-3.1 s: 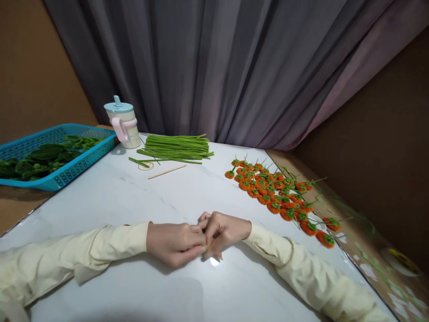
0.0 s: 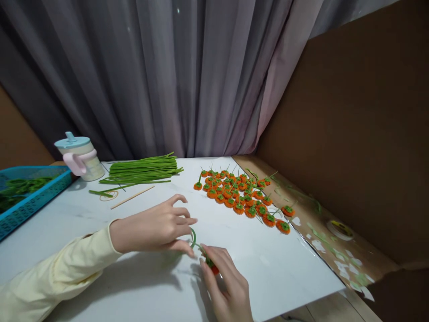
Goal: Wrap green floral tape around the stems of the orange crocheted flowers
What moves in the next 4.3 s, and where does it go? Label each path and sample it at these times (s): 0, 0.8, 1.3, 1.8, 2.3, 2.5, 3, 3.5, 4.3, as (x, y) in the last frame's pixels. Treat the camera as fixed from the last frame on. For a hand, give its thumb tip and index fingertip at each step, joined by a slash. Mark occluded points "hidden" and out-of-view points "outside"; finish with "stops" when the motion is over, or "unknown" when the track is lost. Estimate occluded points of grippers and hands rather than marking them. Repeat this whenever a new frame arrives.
green floral tape roll: (190, 238) (190, 238) (190, 238) (190, 238) (190, 238) (190, 238) (190, 238) (190, 238) (167, 238)
orange crocheted flower: (211, 265) (211, 266) (208, 270) (209, 265) (196, 181) (196, 168) (201, 179) stops
left hand: (197, 252)/(189, 240) (192, 259)/(177, 270) (192, 251)/(184, 261) (196, 257)/(186, 264) (191, 171)/(181, 177) (198, 159)/(190, 164) (202, 164)/(195, 165) (157, 265)/(136, 266) (156, 241)/(146, 246)
right hand: (207, 266)/(200, 251) (206, 275)/(190, 266) (203, 270)/(197, 265) (210, 271)/(198, 272) (203, 268)/(196, 242) (204, 267)/(195, 247) (202, 269)/(194, 255) (196, 273)/(182, 259) (138, 261)/(154, 244)

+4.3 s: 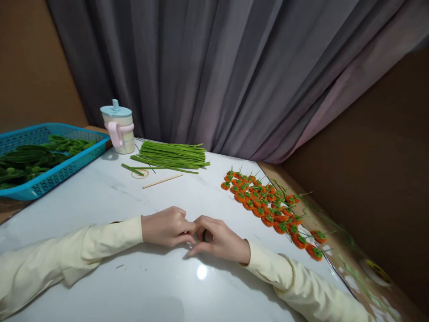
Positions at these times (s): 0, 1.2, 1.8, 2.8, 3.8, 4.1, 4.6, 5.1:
green floral tape roll: (205, 235) (245, 229) (227, 232) (222, 234) hidden hidden hidden (222, 234)
orange crocheted flower: (225, 185) (226, 184) (190, 209) (197, 217) (199, 217) (199, 216) (200, 220) (200, 220)
left hand: (196, 237)/(185, 238) (230, 191)/(229, 185) (201, 220)/(193, 210) (199, 221)/(199, 213) (196, 223)/(208, 214) (195, 223)/(207, 217) stops
right hand: (187, 256)/(195, 240) (248, 207)/(239, 211) (209, 215)/(211, 218) (209, 212)/(208, 219) (207, 217)/(205, 221) (208, 217)/(205, 221) (206, 217)/(205, 219) (207, 216)/(206, 216)

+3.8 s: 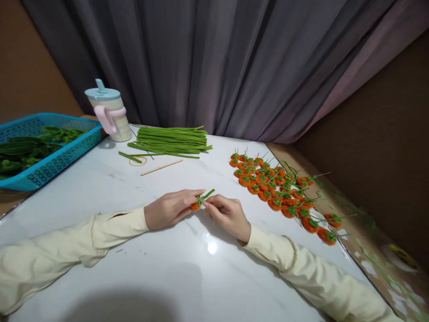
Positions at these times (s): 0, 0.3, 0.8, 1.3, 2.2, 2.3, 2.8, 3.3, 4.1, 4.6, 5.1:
left hand: (193, 210)/(206, 200) (193, 210)/(204, 204) (192, 210)/(204, 202) (192, 210)/(203, 204) (195, 211)/(202, 207) stops
right hand: (205, 204)/(204, 208) (205, 204)/(204, 207) (203, 204)/(203, 206) (204, 203)/(204, 203) (204, 206)/(206, 205) (205, 206)/(206, 196) (205, 206)/(208, 204) stops

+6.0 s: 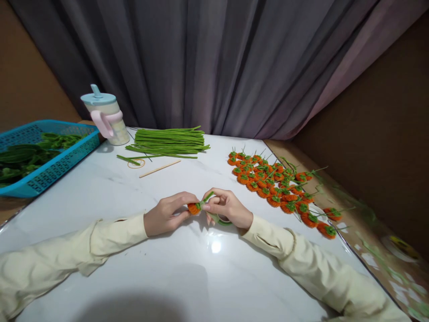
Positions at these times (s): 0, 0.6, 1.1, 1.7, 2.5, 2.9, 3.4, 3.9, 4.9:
green floral tape roll: (225, 218) (224, 219) (225, 212) (225, 205) (225, 205) (225, 219) stops
orange crocheted flower: (194, 208) (195, 210) (193, 203) (193, 208) (193, 205) (190, 197) (195, 202) (196, 207) (195, 209)
left hand: (190, 210)/(200, 204) (191, 211)/(202, 208) (198, 210)/(197, 207) (196, 208)/(197, 207) (197, 204)/(196, 205) (187, 199)/(194, 198) (188, 205)/(196, 195) (186, 207)/(203, 206) (190, 208)/(202, 204)
right hand: (204, 208)/(204, 204) (203, 209)/(204, 204) (200, 211)/(203, 210) (207, 215)/(200, 213) (203, 209)/(201, 203) (201, 207)/(204, 210) (203, 203)/(196, 197) (201, 205)/(204, 199) (204, 203)/(204, 203)

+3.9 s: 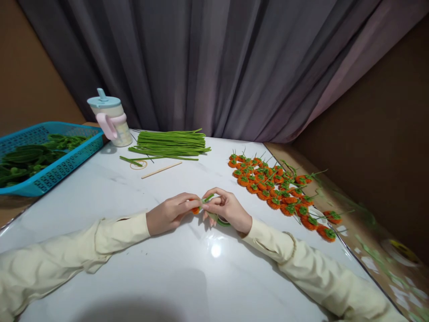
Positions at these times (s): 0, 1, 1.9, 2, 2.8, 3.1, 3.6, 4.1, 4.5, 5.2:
orange crocheted flower: (197, 207) (196, 209) (195, 209) (194, 209) (192, 199) (195, 206) (196, 210) stops
left hand: (187, 208)/(204, 207) (191, 208)/(202, 205) (196, 210)/(199, 212) (198, 212)/(199, 213) (197, 205)/(195, 198) (191, 208)/(197, 202) (188, 211)/(199, 205) (189, 210)/(200, 205) (191, 210)/(202, 208) (191, 211)/(203, 208)
right hand: (202, 206)/(205, 200) (205, 204)/(205, 204) (203, 211)/(205, 208) (203, 212)/(205, 209) (205, 208)/(209, 195) (206, 208)/(208, 188) (204, 209)/(205, 193) (202, 209)/(206, 206) stops

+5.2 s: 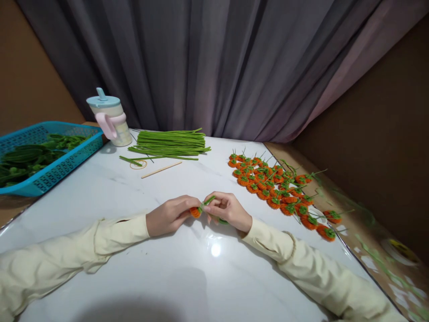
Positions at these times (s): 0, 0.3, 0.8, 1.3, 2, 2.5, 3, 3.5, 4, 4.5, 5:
green floral tape roll: (223, 219) (223, 220) (223, 220) hidden hidden (222, 206) (225, 219) (226, 220) (226, 220) (225, 221) (225, 213)
left hand: (191, 210)/(203, 208) (191, 210)/(202, 208) (191, 211)/(202, 212) (197, 214)/(198, 214) (198, 219)/(196, 214) (197, 218)/(196, 215) (193, 209)/(198, 212) (185, 210)/(202, 215) (189, 216)/(198, 219) (198, 215)/(198, 215) (199, 216)/(197, 211)
right hand: (203, 208)/(204, 207) (202, 209)/(205, 208) (202, 211)/(205, 209) (201, 215)/(204, 212) (203, 216)/(202, 208) (202, 215)/(202, 219) (203, 210)/(202, 211) stops

